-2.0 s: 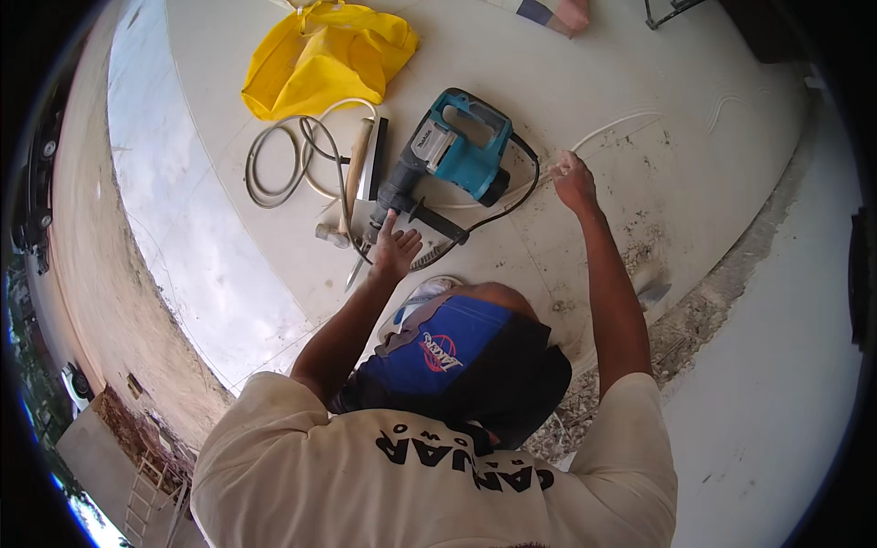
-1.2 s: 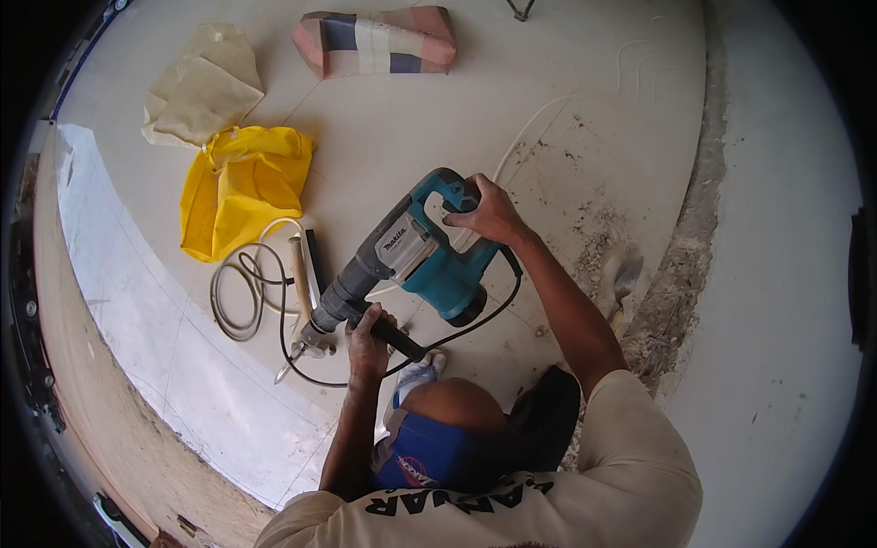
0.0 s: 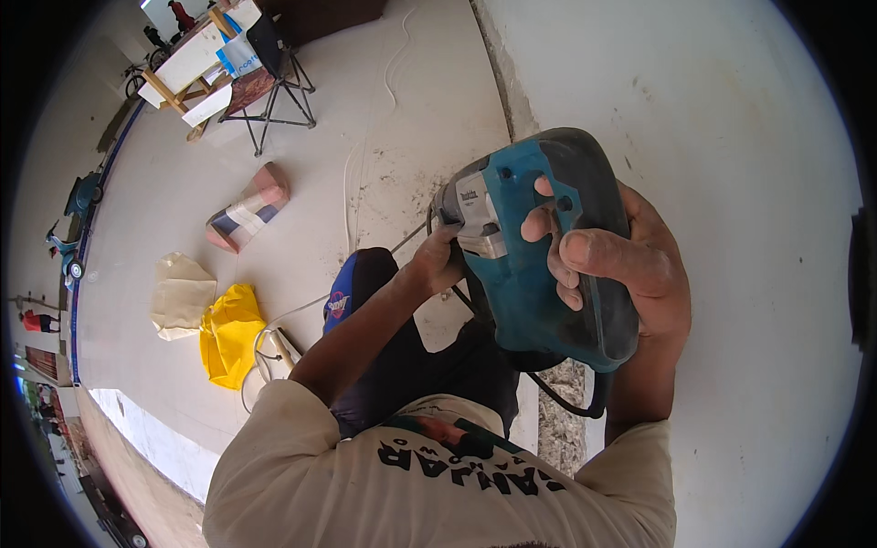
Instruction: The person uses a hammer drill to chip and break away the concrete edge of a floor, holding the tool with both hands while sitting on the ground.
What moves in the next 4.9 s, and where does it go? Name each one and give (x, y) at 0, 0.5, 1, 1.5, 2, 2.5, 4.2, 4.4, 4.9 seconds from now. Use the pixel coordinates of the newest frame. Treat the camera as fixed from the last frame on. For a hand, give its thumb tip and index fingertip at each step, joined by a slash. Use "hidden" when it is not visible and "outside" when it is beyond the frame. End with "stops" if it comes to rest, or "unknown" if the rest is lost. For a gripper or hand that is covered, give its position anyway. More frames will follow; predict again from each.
teal and black hammer drill: (514, 240) (539, 306) (511, 329) (548, 358) (575, 370) (556, 359) (539, 336) (539, 335) (537, 321)
left hand: (468, 217)/(493, 212) (511, 327)/(518, 318) (482, 290)/(477, 287) (502, 343)/(494, 330) (542, 379)/(548, 383) (555, 349)/(548, 352) (539, 332)/(529, 334) (542, 333)/(529, 336) (532, 330)/(524, 329)
right hand: (569, 236)/(548, 195) (568, 305)/(565, 281) (552, 362)/(555, 316) (596, 392)/(604, 340) (587, 386)/(606, 351) (534, 383)/(553, 362) (523, 331)/(542, 325) (527, 330)/(548, 325) (525, 297)/(546, 298)

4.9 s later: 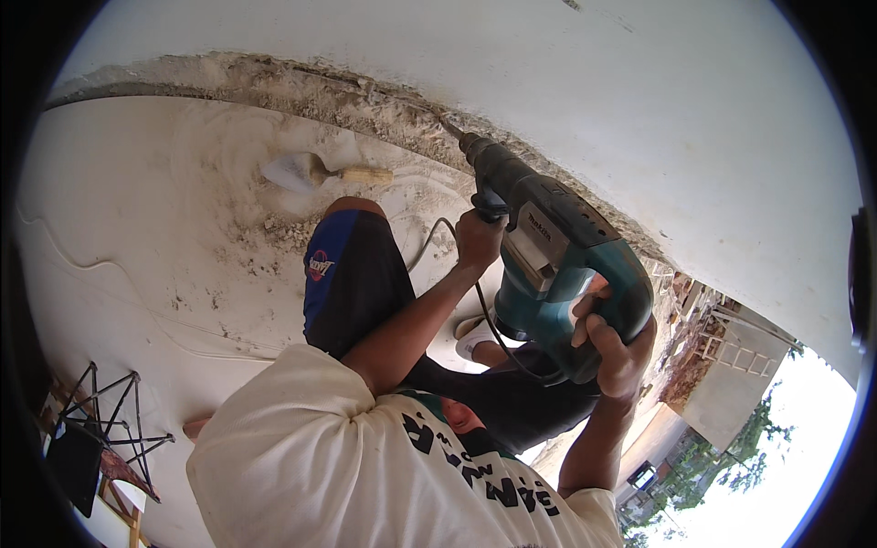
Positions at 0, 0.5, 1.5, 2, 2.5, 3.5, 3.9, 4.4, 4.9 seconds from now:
teal and black hammer drill: (548, 247) (544, 250) (531, 244) (529, 216) (468, 232) (534, 282) (535, 279) (529, 272) (528, 263)
left hand: (509, 216)/(498, 220) (504, 216)/(495, 223) (493, 213)/(486, 217) (497, 212)/(485, 210) (422, 199)/(424, 197) (496, 230)/(484, 231) (493, 229)/(482, 227) (486, 219)/(477, 221) (491, 216)/(477, 218)
right hand: (596, 320)/(601, 288) (585, 326)/(594, 294) (575, 315)/(579, 302) (581, 243)/(578, 222) (521, 313)/(527, 293) (564, 360)/(566, 334) (570, 345)/(571, 317) (565, 328)/(564, 307) (562, 323)/(566, 307)

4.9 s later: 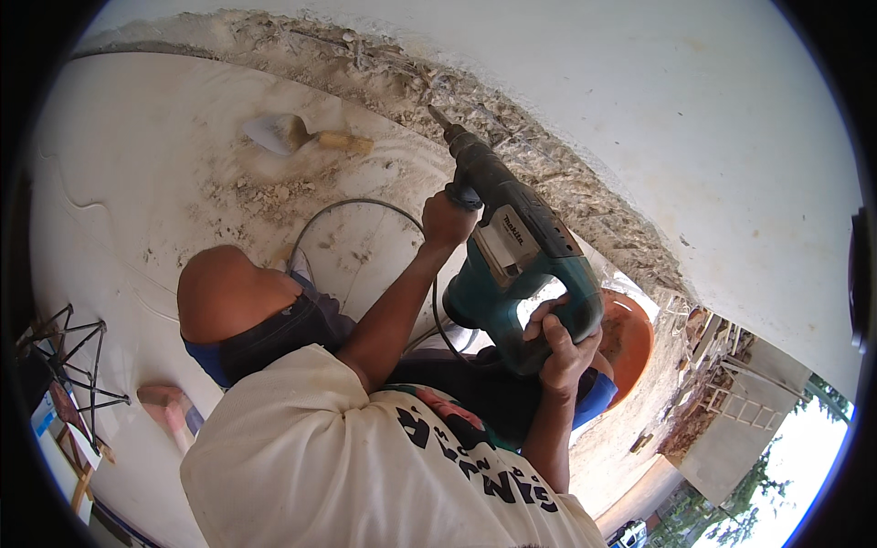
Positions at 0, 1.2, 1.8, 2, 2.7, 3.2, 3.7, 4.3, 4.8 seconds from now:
teal and black hammer drill: (514, 249) (482, 244) (477, 191) (493, 179) (515, 175) (513, 175) (516, 166) (519, 165) (525, 174)
left hand: (478, 201)/(463, 204) (451, 187)/(447, 185) (449, 160)/(456, 157) (460, 150)/(463, 152) (474, 149)/(470, 156) (472, 155)/(464, 160) (474, 148)/(464, 158) (472, 148)/(463, 157) (482, 149)/(466, 162)
right hand: (548, 319)/(556, 299) (471, 340)/(494, 315) (448, 259)/(474, 240) (483, 227)/(505, 211) (529, 226)/(541, 208) (544, 219)/(552, 201) (555, 208)/(562, 193) (555, 207)/(561, 194) (565, 224)/(571, 206)

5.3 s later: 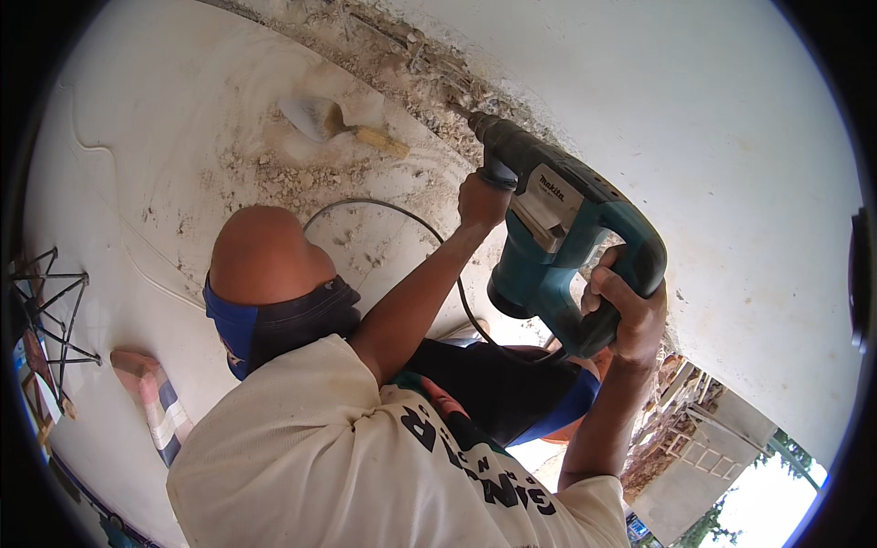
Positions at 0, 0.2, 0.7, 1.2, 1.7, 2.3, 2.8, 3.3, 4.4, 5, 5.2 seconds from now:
teal and black hammer drill: (555, 216) (563, 212) (556, 219) (555, 223) (557, 235) (568, 218) (568, 199) (563, 206) (506, 278) (488, 278) (491, 278)
left hand: (515, 177)/(496, 183) (521, 178)/(503, 186) (513, 179)/(497, 187) (510, 176)/(497, 185) (515, 189)/(499, 196) (523, 180)/(510, 185) (520, 173)/(511, 175) (520, 172)/(506, 180) (485, 217)/(480, 214) stops
right hand: (600, 272)/(604, 261) (608, 265)/(610, 258) (600, 276)/(603, 265) (595, 276)/(597, 266) (598, 296)/(608, 269) (606, 257)/(621, 239) (610, 236)/(621, 219) (604, 247)/(611, 241) (502, 368)/(523, 355) (477, 357)/(498, 351) (481, 356)/(500, 349)

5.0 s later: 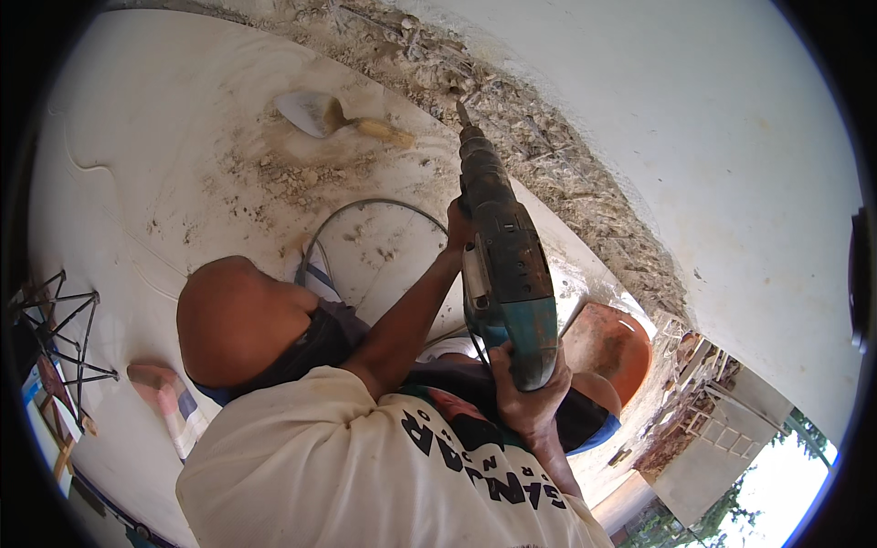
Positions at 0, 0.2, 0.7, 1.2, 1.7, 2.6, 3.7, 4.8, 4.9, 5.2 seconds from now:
teal and black hammer drill: (504, 267) (507, 267) (514, 248) (545, 263) (544, 262) (551, 235) (540, 248) (554, 217) stops
left hand: (492, 203)/(491, 199) (493, 206)/(491, 199) (486, 186)/(482, 183) (517, 202)/(503, 199) (519, 200)/(504, 196) (516, 187)/(507, 185) (503, 183)/(491, 174) (503, 173)/(487, 170) stops
right hand: (497, 351)/(518, 344) (501, 351)/(520, 342) (514, 315)/(532, 305) (565, 342)/(586, 321) (570, 324)/(586, 313) (582, 282)/(594, 276) (568, 317)/(579, 305) (599, 273)/(608, 263) stops

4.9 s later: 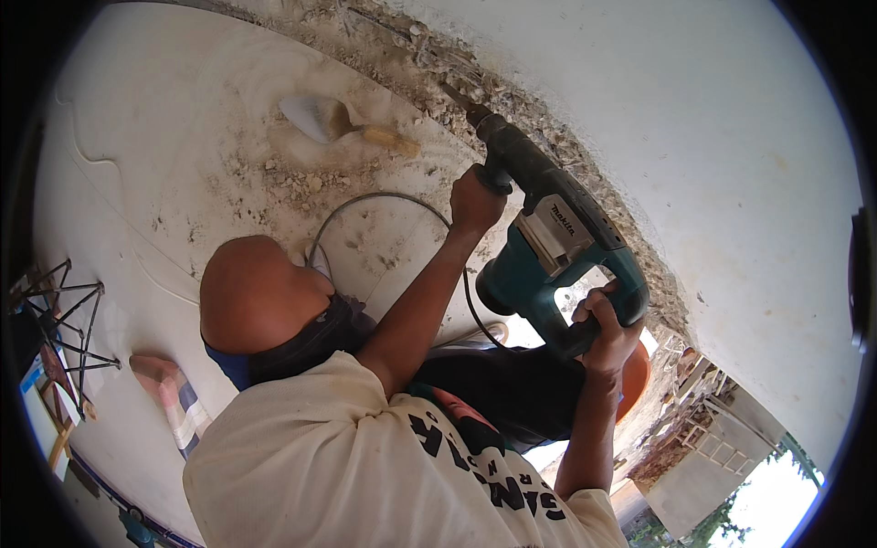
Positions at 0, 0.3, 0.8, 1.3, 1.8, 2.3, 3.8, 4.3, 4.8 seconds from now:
teal and black hammer drill: (555, 238) (558, 236) (553, 233) (515, 232) (518, 259) (516, 238) (523, 226) (516, 215) (508, 214)
left hand: (505, 185)/(490, 180) (505, 183)/(490, 179) (502, 178)/(488, 173) (487, 177)/(472, 172) (477, 196)/(464, 189) (478, 175)/(465, 169) (476, 172)/(459, 166) (471, 171)/(456, 167) (467, 164)/(451, 163)
right hand: (596, 296)/(606, 286) (600, 293)/(609, 282) (595, 290)/(603, 280) (550, 307)/(557, 298) (553, 339)/(564, 321) (548, 313)/(559, 299) (564, 282)/(573, 271) (557, 282)/(564, 272) (550, 275)/(559, 264)

